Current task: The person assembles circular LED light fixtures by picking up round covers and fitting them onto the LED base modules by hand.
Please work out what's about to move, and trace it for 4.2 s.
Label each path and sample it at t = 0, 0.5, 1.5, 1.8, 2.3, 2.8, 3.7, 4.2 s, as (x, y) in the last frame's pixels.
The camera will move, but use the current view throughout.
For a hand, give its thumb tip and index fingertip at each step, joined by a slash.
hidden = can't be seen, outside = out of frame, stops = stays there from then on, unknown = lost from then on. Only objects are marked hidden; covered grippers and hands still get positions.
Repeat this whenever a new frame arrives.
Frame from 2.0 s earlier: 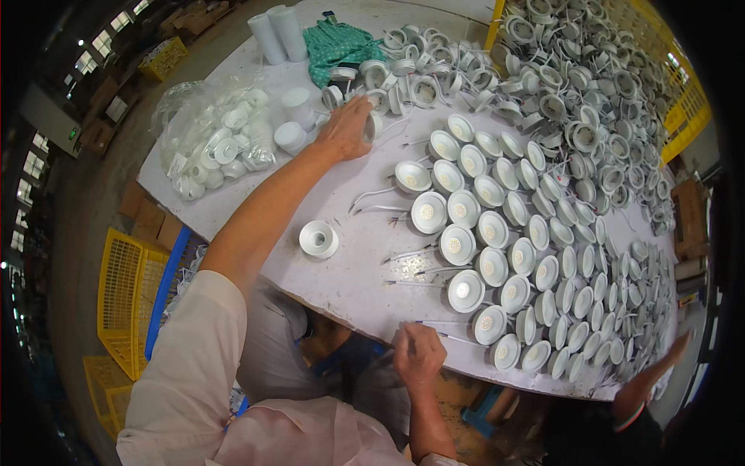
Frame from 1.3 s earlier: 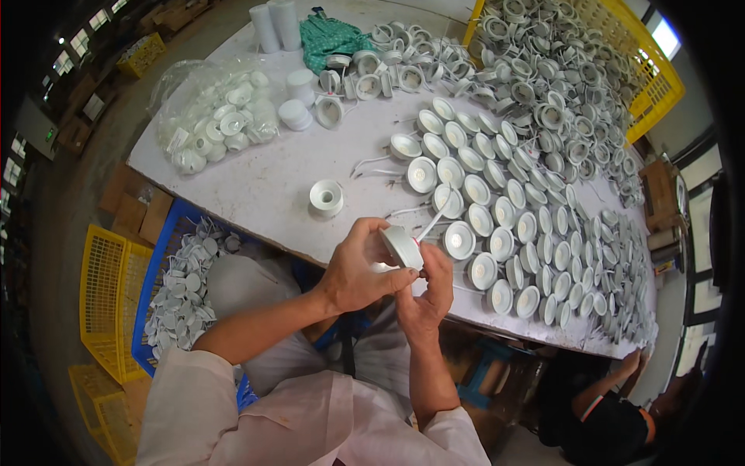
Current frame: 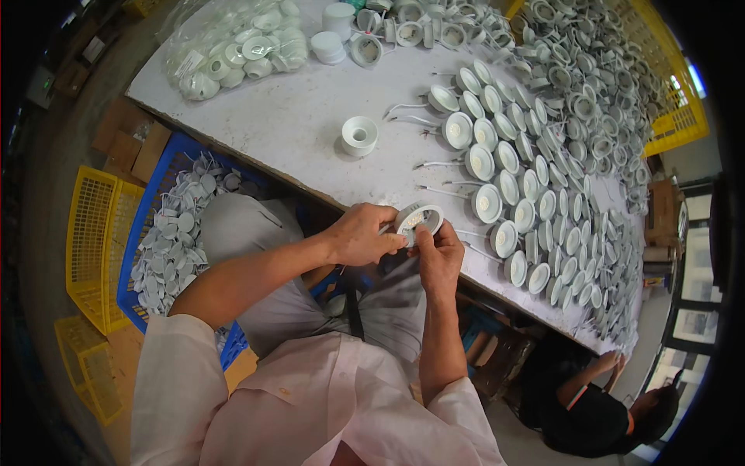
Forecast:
white LED housing with wire: (419, 224) (316, 117) (328, 119) (361, 144) (379, 163) (382, 177) (385, 187) (396, 189)
white reflector cover: hidden hidden (401, 135) (392, 150) (380, 162) (382, 175) (385, 186) (396, 188)
left hand: (403, 243)/(400, 238) (319, 148)/(325, 142) (335, 140)/(341, 132) (363, 157)/(370, 158) (373, 175)/(378, 175) (367, 182)/(372, 175) (371, 197)/(375, 185) (380, 206)/(386, 185)
right hand: (419, 227)/(418, 219) (388, 163)/(407, 146) (397, 157)/(421, 128) (388, 180)/(418, 136) (378, 192)/(402, 143) (398, 178)/(400, 166) (396, 186)/(402, 177) (406, 189)/(411, 180)

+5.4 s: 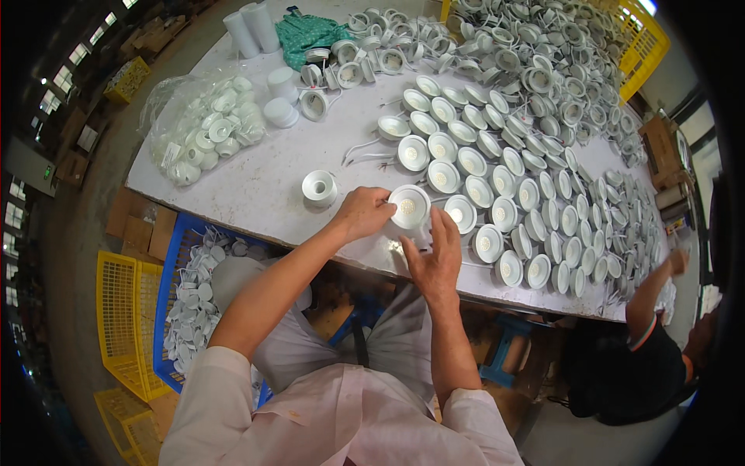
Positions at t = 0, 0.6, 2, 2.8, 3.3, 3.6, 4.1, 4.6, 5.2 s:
white LED housing with wire: (313, 104) (313, 104) (313, 104) (313, 104) (322, 101) (363, 147) (393, 253) (388, 320) (356, 283)
left hand: (394, 208)/(392, 204) (406, 187)/(400, 189) (327, 215)/(327, 164) (314, 141)/(314, 110) (311, 94)/(309, 92) (337, 144)/(335, 142) (368, 256)/(369, 253) (377, 330)/(378, 318) (343, 295)/(351, 295)
right hand: (406, 242)/(432, 209) (429, 271)/(442, 250) (389, 267)/(391, 247) (391, 269)/(391, 254) (387, 271)/(385, 259) (395, 252)/(402, 229) (407, 273)/(414, 245) (404, 305)/(394, 289) (358, 266)/(352, 241)

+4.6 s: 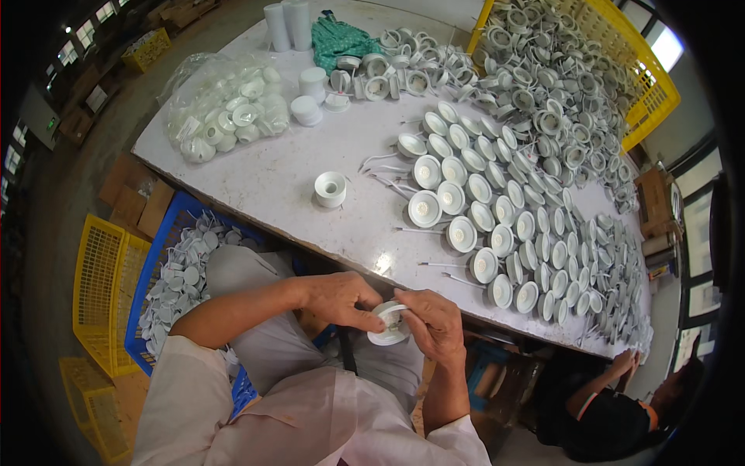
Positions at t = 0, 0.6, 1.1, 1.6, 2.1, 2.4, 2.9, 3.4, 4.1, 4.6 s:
white LED housing with wire: (390, 323) (360, 284) (347, 251) (347, 249) (346, 240) (340, 250) (337, 257) (347, 254) (356, 259) (360, 266)
white reflector cover: hidden hidden (337, 185) (339, 183) (388, 219) (375, 250) (369, 262) (383, 253) (355, 258) (360, 266)
left hand: (381, 330)/(379, 320) (346, 294)/(353, 296) (333, 261)/(342, 265) (333, 262)/(342, 259) (334, 253)/(342, 252) (344, 253)/(345, 251) (347, 261)/(348, 251) (340, 240)/(352, 255) (351, 266)/(357, 262) (350, 276)/(356, 265)
right hand: (408, 310)/(402, 293) (368, 268)/(365, 243) (332, 204)/(350, 169) (335, 200)/(347, 166) (378, 242)/(397, 201) (363, 275)/(381, 229) (359, 287)/(377, 243) (370, 277)/(392, 234) (372, 268)/(380, 242) (370, 264)/(374, 259)

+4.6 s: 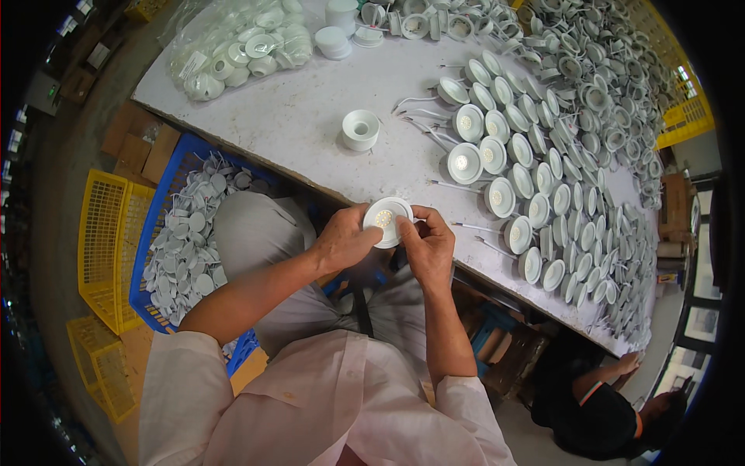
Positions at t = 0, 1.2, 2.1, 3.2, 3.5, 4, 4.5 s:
white LED housing with wire: (388, 221) (478, 244) (605, 192) hidden hidden hidden hidden
white reflector cover: (388, 221) (478, 244) (605, 192) hidden hidden hidden hidden
white LED housing with wire: hidden hidden hidden (590, 98) (588, 98) (623, 109) (505, 192)
left hand: (376, 232)/(383, 219) (464, 252)/(463, 249) (458, 234)/(463, 226) (462, 242)/(476, 215) (463, 240)/(474, 216) (466, 228)/(479, 200) (494, 206)/(483, 166)
right hand: (400, 220)/(403, 214) (467, 268)/(502, 230) (601, 185)/(610, 194) (581, 100)/(602, 91) (583, 95)/(603, 91) (612, 106)/(635, 100) (499, 232)/(516, 172)

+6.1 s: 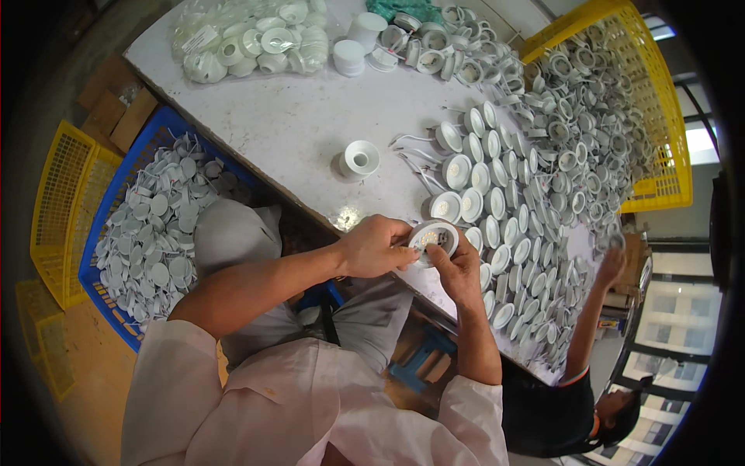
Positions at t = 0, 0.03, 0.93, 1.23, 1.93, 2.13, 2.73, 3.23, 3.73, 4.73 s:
white LED housing with wire: (433, 242) (432, 242) (343, 87) (371, 115) (420, 189) (422, 198) (418, 206) (424, 216) (420, 226) (572, 277)
white reflector cover: hidden hidden (369, 155) (420, 155) (421, 188) (422, 198) (418, 206) (424, 216) (420, 226) (572, 277)
left hand: (412, 256)/(412, 252) (413, 255)/(413, 251) (341, 113)/(347, 108) (366, 138)/(370, 135) (413, 198)/(406, 202) (411, 207)/(408, 206) (403, 213)/(404, 207) (409, 229)/(414, 221) (405, 241)/(403, 238) (411, 247)/(417, 234)
right hand: (428, 249)/(429, 226) (428, 249)/(429, 225) (357, 176)/(382, 139) (411, 171)/(433, 145) (425, 213)/(454, 167) (441, 200)/(446, 177) (429, 205)/(430, 197) (437, 217)/(441, 206) (414, 253)/(436, 210) (569, 280)/(577, 276)

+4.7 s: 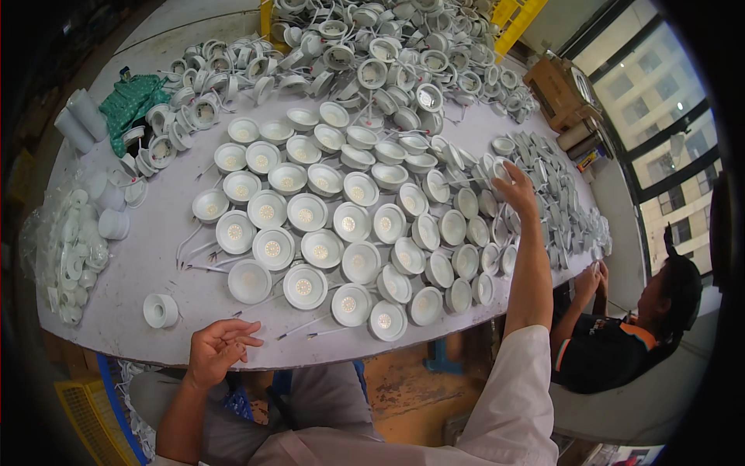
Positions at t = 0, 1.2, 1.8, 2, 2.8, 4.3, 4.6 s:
white LED housing with wire: (498, 172) (492, 145) hidden hidden hidden hidden hidden
white reflector cover: (498, 172) (492, 145) hidden hidden hidden hidden hidden
white LED housing with wire: (428, 98) (428, 98) (430, 96) (441, 89) (258, 343) (75, 318) (79, 313)
left hand: (241, 346)/(246, 325) (252, 352)/(260, 330) (254, 358)/(257, 335) (251, 355)/(258, 335) (250, 392)/(222, 326) (88, 335)/(92, 317) (91, 330)/(94, 309)
right hand: (496, 181)/(505, 164) (483, 149)/(494, 135) (421, 105)/(440, 85) (432, 99)/(454, 79) (297, 351)/(242, 319) (175, 316)/(169, 276) (172, 316)/(165, 276)

